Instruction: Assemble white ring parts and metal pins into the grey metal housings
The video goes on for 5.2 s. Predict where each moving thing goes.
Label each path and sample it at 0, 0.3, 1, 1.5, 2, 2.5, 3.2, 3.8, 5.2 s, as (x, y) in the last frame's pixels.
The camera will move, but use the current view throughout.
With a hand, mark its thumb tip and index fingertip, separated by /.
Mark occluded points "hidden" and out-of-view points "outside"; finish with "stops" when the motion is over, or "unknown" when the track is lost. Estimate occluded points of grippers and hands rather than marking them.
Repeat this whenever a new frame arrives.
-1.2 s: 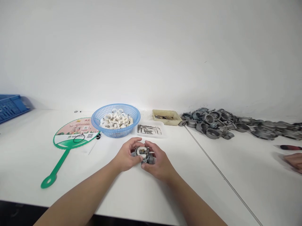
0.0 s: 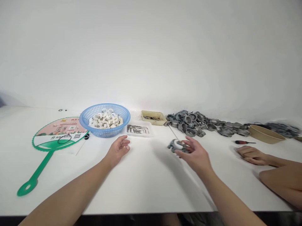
grey metal housing with white ring insert: (178, 146) (216, 151) (217, 154) (217, 154) hidden hidden hidden hidden hidden
left hand: (128, 146)/(126, 137) (128, 148)/(126, 140) (129, 148)/(126, 141) (131, 148)/(130, 141) (131, 149)/(131, 141) (131, 148)/(131, 140) (132, 148)/(132, 140) (132, 149)/(133, 143) (132, 152)/(134, 145)
right hand: (174, 148)/(184, 137) (209, 150)/(225, 146) (178, 147)/(187, 138) (129, 154)/(124, 147) (129, 150)/(127, 147) (129, 148)/(127, 146) (129, 147)/(128, 145) (130, 148)/(129, 148) (131, 150)/(129, 149)

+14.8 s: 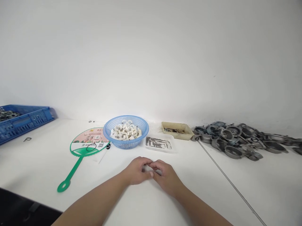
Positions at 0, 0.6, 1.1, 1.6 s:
left hand: (152, 175)/(155, 167) (126, 134)/(126, 131) (125, 141)/(122, 139) (122, 127)/(124, 123)

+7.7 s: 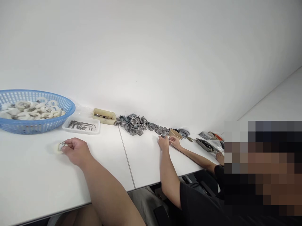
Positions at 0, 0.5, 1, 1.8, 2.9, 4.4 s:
white ring part with metal fitting: (60, 148) (60, 148) (67, 143) (67, 136) stops
right hand: (62, 148)/(62, 144) (62, 149)/(63, 144) (65, 143)/(64, 140) (68, 134)/(72, 130) (66, 133)/(68, 131) (68, 137)/(71, 131)

